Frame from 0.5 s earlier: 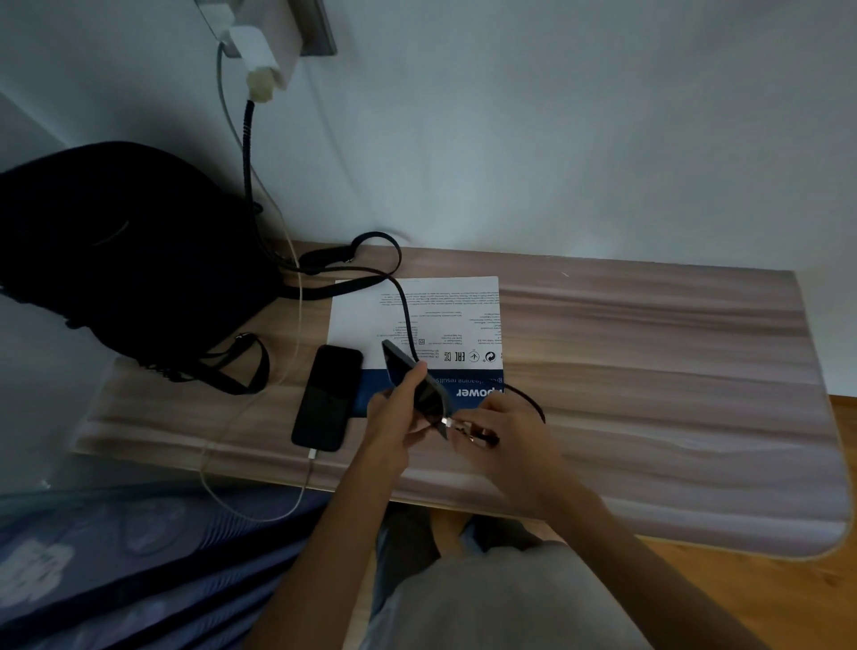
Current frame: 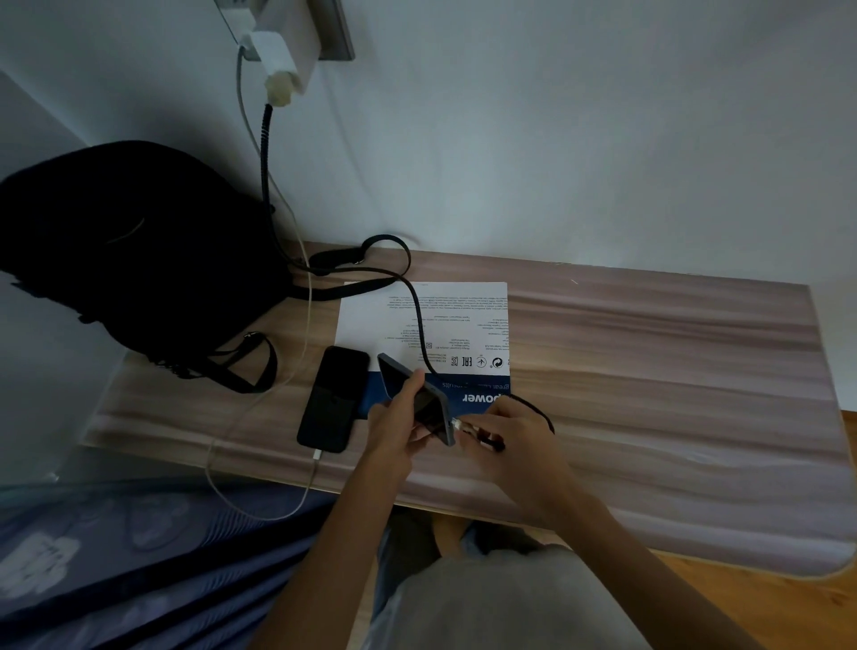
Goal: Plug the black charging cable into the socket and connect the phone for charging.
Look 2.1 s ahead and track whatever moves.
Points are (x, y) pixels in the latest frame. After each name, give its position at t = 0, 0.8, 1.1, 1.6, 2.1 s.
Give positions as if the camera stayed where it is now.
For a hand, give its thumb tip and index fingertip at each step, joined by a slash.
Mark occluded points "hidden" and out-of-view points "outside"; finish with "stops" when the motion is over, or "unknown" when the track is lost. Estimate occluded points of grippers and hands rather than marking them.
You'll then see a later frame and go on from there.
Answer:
smartphone with blue-grey frame: (416, 397) (423, 396) (419, 412) (399, 410) (390, 403)
black charging cable: (414, 295) (416, 294) (418, 296) (413, 296) (431, 308)
left hand: (426, 376)/(416, 398) (446, 377)/(425, 396) (444, 393)/(413, 413) (434, 424)/(369, 408) (417, 423)/(366, 391)
right hand: (459, 435)/(458, 432) (463, 438)/(468, 436) (458, 450)/(459, 449) (468, 456)/(471, 435) (512, 452)/(512, 435)

